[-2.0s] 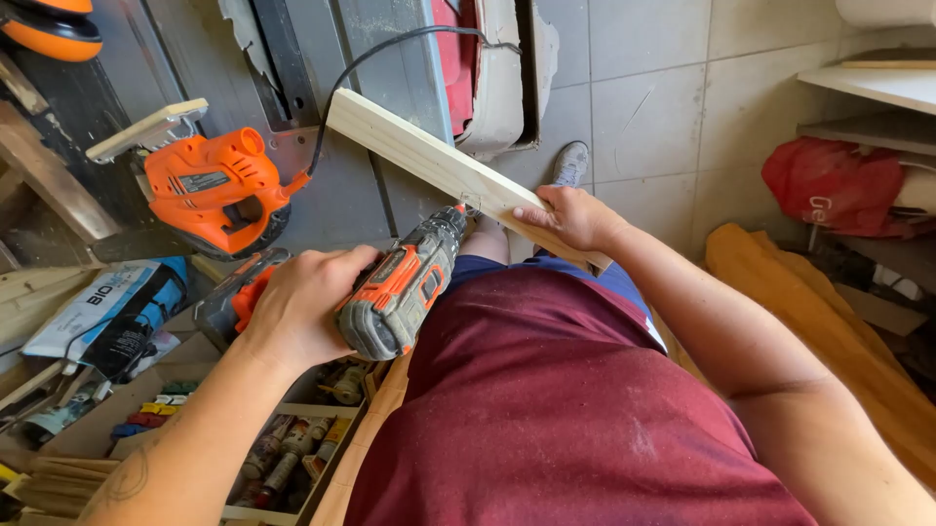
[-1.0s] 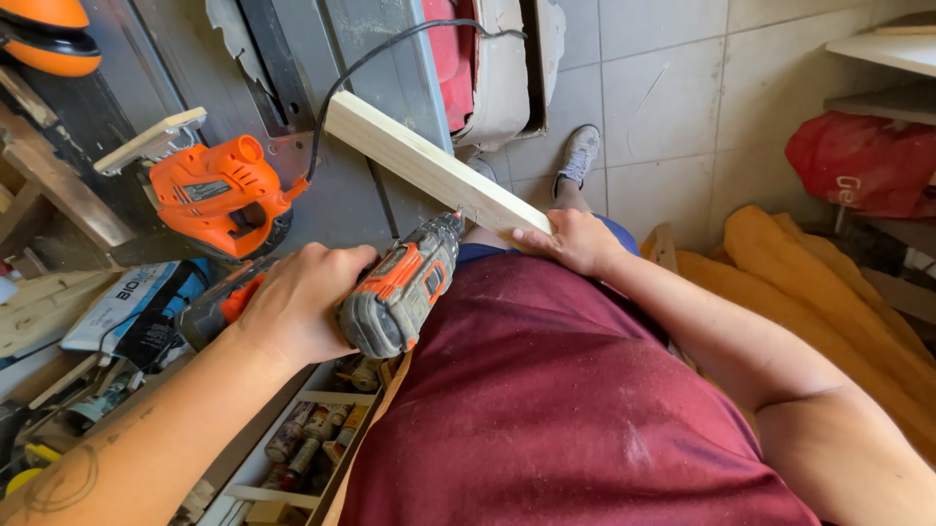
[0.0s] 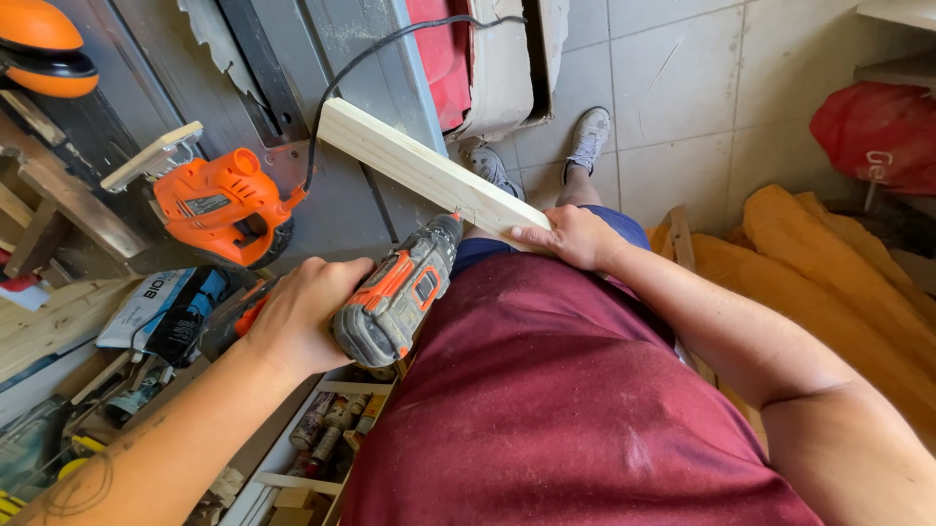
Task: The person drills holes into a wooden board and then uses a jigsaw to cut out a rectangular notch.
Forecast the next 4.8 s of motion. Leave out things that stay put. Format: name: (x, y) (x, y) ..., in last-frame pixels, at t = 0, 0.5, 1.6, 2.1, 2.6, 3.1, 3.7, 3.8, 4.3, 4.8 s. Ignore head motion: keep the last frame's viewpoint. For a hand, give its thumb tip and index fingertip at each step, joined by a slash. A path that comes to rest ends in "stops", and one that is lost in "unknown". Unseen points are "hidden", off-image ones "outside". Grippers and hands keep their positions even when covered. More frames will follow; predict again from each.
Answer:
orange and grey cordless drill: (393, 294) (391, 294) (394, 288) (395, 281) (413, 288) (411, 314) (408, 309) (408, 309) (420, 315) (419, 300)
left hand: (367, 336)/(369, 303) (365, 331)/(367, 301) (373, 325)/(370, 298) (382, 313)/(373, 298) (382, 341)/(379, 310) (389, 359)/(388, 319) (385, 356)/(388, 314) (385, 356)/(389, 313) (390, 366)/(390, 308) (392, 348)/(394, 295)

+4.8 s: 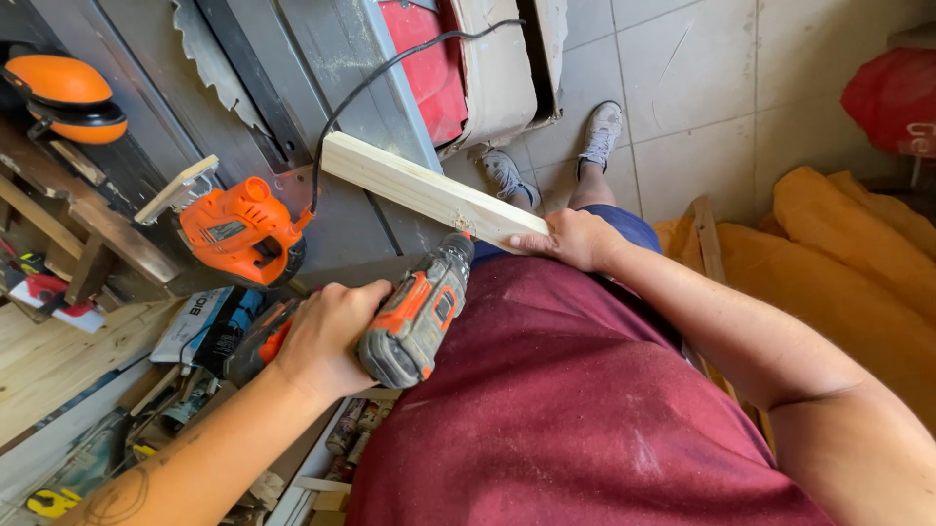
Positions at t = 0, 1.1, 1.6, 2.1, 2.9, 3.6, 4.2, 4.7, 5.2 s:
orange and grey cordless drill: (415, 311) (420, 309) (420, 301) (454, 289) (368, 378) (171, 409) (199, 375) (207, 397) (221, 408)
pale wooden board: (462, 206) (460, 207) (460, 207) (475, 187) (502, 171) (369, 140) (337, 160) stops
small wooden offcut block: hidden hidden hidden hidden (464, 232) (216, 229) (288, 214) (321, 243) (331, 254)
left hand: (390, 359)/(392, 308) (398, 353)/(393, 312) (414, 342)/(406, 314) (431, 354)/(437, 274) (354, 362)/(353, 384) (220, 439)/(234, 401) (238, 413)/(253, 367) (234, 433)/(255, 427) (246, 438)/(264, 434)
right hand: (506, 239)/(537, 242) (503, 241)/(537, 243) (504, 244)/(537, 246) (529, 244)/(559, 247) (564, 205)/(592, 227) (413, 197)/(459, 197) (371, 211)/(406, 178) (248, 306)/(236, 292) (266, 324)/(246, 296)

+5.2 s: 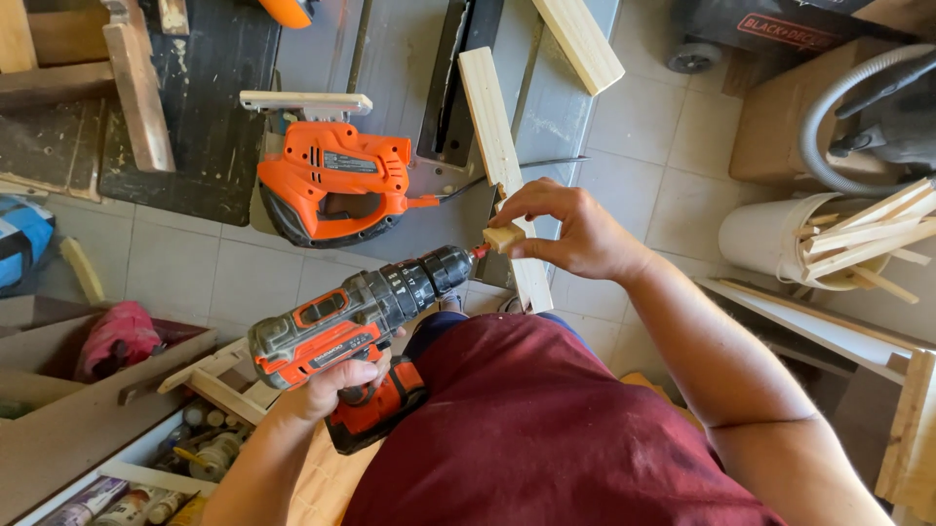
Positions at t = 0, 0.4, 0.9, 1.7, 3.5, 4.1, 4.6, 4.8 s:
orange and grey cordless drill: (348, 321) (341, 336) (283, 356) (256, 357) (264, 361) (321, 315) (476, 371) (523, 365)
pale wooden board: (506, 178) (506, 178) (506, 178) (517, 177) (470, 111) stops
pale wooden board: (573, 34) (573, 34) (573, 34) (573, 34) outside (561, 260) (552, 276) (559, 278)
small wooden offcut block: (503, 237) (540, 225) (469, 162) (392, 94) stops
left hand: (379, 367)/(373, 377) (368, 372)/(377, 364) (315, 393)/(335, 367) (290, 390)/(311, 356) (287, 406)/(291, 385) (351, 352)/(363, 349) (475, 383)/(473, 377) (515, 383)/(514, 366)
right hand: (507, 251)/(492, 219) (533, 238)/(536, 214) (471, 171)/(459, 149) (517, 252)/(544, 234) (568, 47)/(597, 25) (625, 330)/(634, 300) (593, 331)/(605, 299) (598, 332)/(604, 307)

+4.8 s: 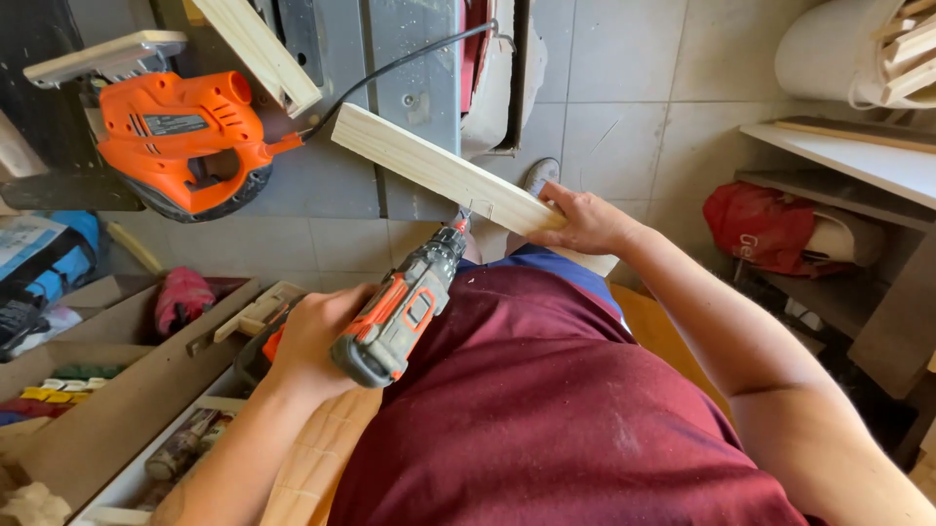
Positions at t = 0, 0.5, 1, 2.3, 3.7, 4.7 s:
orange and grey cordless drill: (399, 310) (426, 306) (426, 300) (435, 288) (438, 277) (442, 275)
pale wooden board: (472, 187) (494, 192) (508, 200) (524, 192) (527, 187) (526, 185)
left hand: (391, 331)/(386, 313) (410, 338)/(409, 311) (404, 339)/(408, 310) (411, 325)/(406, 297) (422, 315)/(418, 292) (424, 306)/(419, 293)
right hand: (528, 242)/(543, 208) (520, 243)/(537, 227) (518, 265)/(525, 247) (510, 248)/(517, 248) stops

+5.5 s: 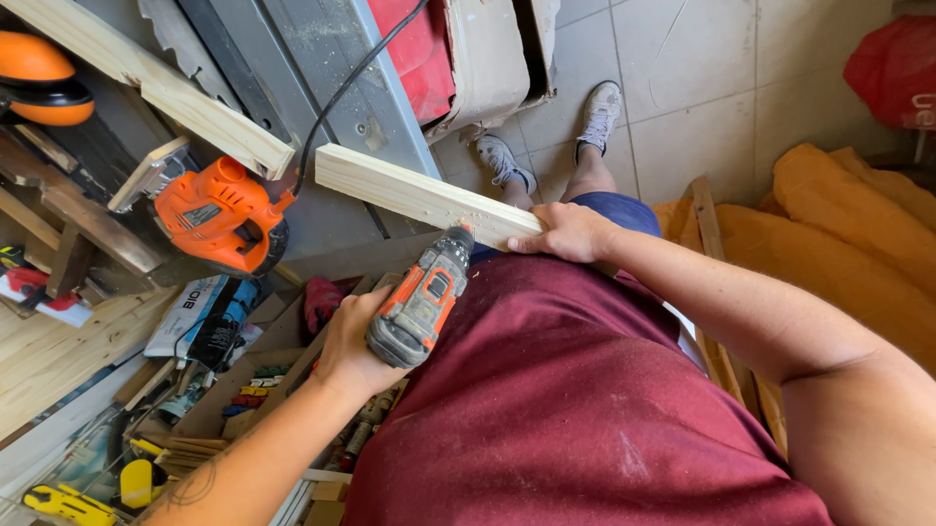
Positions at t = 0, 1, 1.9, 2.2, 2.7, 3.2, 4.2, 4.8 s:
orange and grey cordless drill: (420, 298) (387, 339) (404, 331) (403, 324) (405, 318) (405, 317) (398, 311) (401, 310)
left hand: (408, 333)/(403, 323) (381, 387)/(376, 361) (397, 369)/(379, 341) (395, 368)/(380, 336) (392, 365)/(378, 335) (396, 362)/(381, 335) (387, 353)/(380, 332) (389, 351)/(384, 331)

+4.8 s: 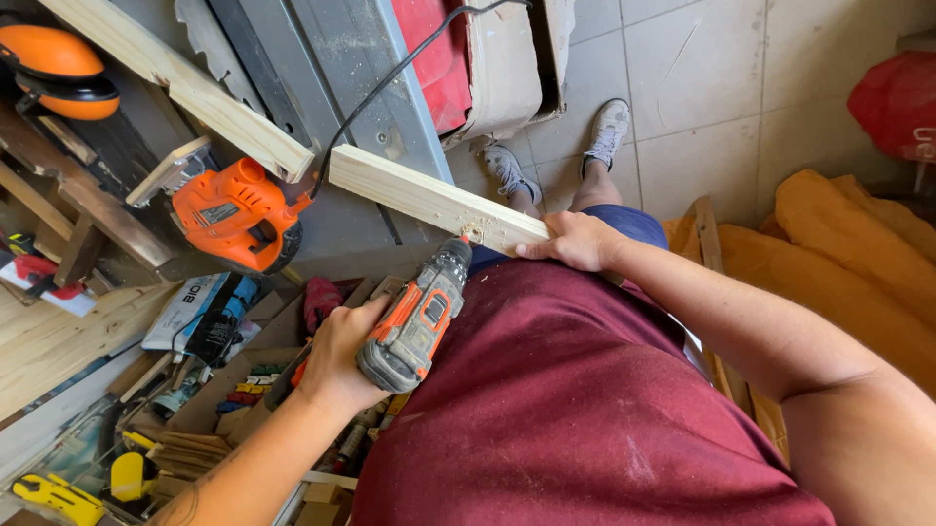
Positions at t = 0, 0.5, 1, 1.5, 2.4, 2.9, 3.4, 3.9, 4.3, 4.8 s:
orange and grey cordless drill: (414, 317) (413, 316) (415, 315) (413, 309) (418, 299) (423, 300) (384, 339) (405, 335) stops
left hand: (401, 357)/(397, 337) (401, 354)/(396, 334) (404, 352)/(401, 330) (404, 342)/(405, 322) (411, 325)/(411, 320) (415, 325)/(414, 320) (383, 367)/(392, 332) (395, 365)/(399, 361) (399, 361)/(400, 357) (397, 357)/(408, 348)
right hand: (510, 254)/(530, 241) (511, 254)/(531, 241) (511, 254)/(530, 241) (512, 254)/(531, 243) (510, 254)/(530, 242) (509, 254)/(529, 242) (517, 244)/(549, 246) stops

